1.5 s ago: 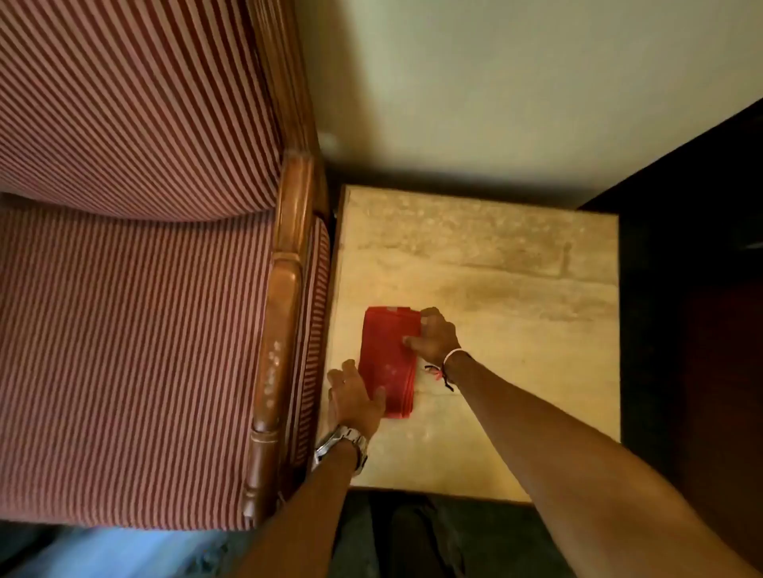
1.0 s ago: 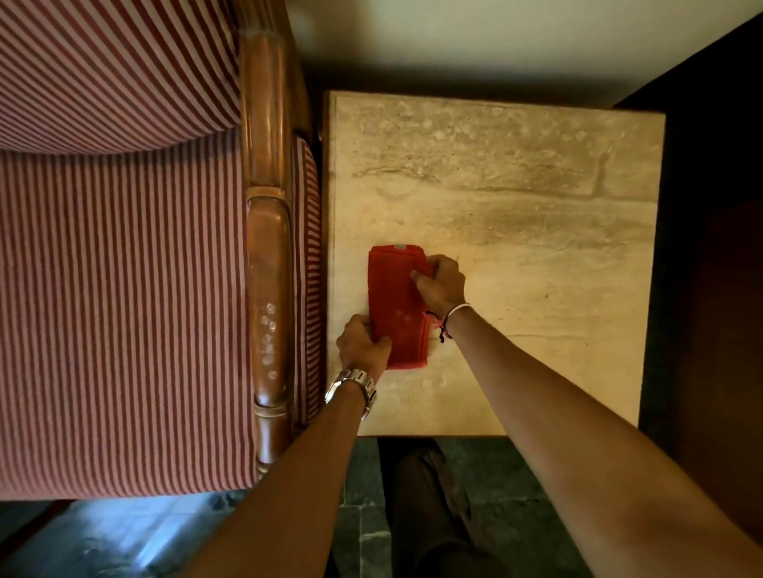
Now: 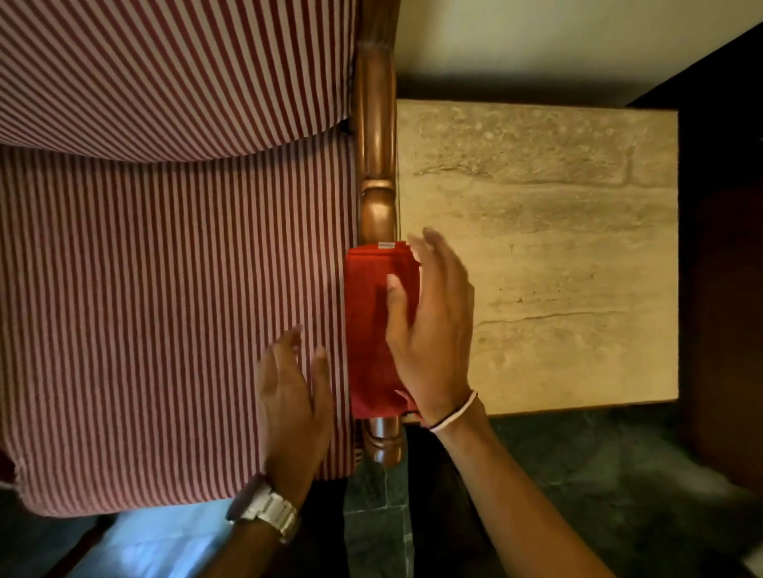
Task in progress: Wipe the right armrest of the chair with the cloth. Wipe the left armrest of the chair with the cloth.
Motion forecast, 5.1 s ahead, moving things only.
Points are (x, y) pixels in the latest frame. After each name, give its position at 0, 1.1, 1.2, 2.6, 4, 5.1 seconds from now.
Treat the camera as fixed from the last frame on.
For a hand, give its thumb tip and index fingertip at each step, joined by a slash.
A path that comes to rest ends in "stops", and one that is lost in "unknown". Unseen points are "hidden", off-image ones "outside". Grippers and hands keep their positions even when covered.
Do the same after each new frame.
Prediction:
folded red cloth: (381, 331) (363, 210) (367, 279) (367, 202) (382, 318) outside
left hand: (319, 350)/(302, 331) (316, 318)/(302, 282) (317, 318)/(302, 282) (316, 318)/(302, 281) (369, 367)/(357, 346) outside
right hand: (398, 274)/(416, 235) (348, 209)/(375, 150) (350, 288)/(371, 231) (348, 197)/(376, 135) (402, 265)/(405, 250) outside

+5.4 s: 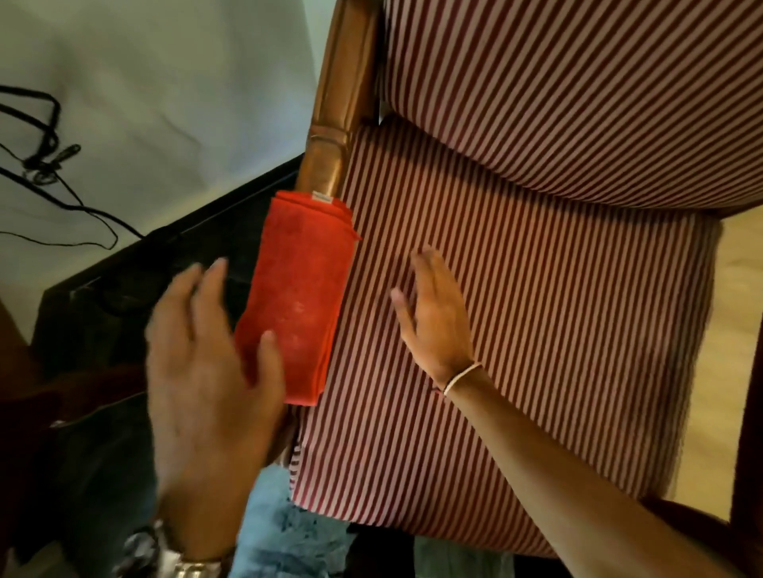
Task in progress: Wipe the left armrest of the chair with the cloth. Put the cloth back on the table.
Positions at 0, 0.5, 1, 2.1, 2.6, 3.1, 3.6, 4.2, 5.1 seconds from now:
folded red cloth: (296, 298) (290, 305) (286, 319) (290, 320) (291, 326) (291, 329) (316, 215) (304, 275) (634, 341)
left hand: (270, 331)/(213, 265) (331, 277)/(315, 220) (328, 294)/(315, 235) (330, 301)/(318, 240) (329, 310)/(311, 249) (331, 316)/(316, 251) (348, 205)/(340, 141) (282, 310)/(249, 284) (613, 417)/(619, 411)
right hand: (395, 291)/(416, 254) (387, 317)/(406, 276) (389, 315)/(408, 275) (390, 316)/(409, 274) (391, 316)/(409, 275) (390, 316)/(409, 275) (391, 316)/(408, 275) (377, 230)/(366, 224) (675, 292)/(683, 259)

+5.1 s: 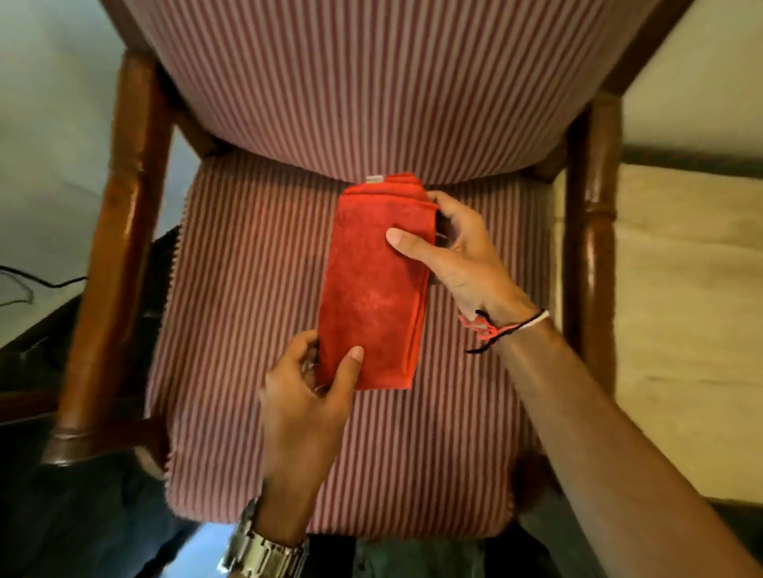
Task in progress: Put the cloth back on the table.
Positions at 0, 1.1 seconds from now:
folded red cloth: (376, 285) (649, 334)
left hand: (358, 354)/(345, 344) (654, 378)/(622, 369)
right hand: (391, 234)/(398, 206) (654, 303)/(646, 286)

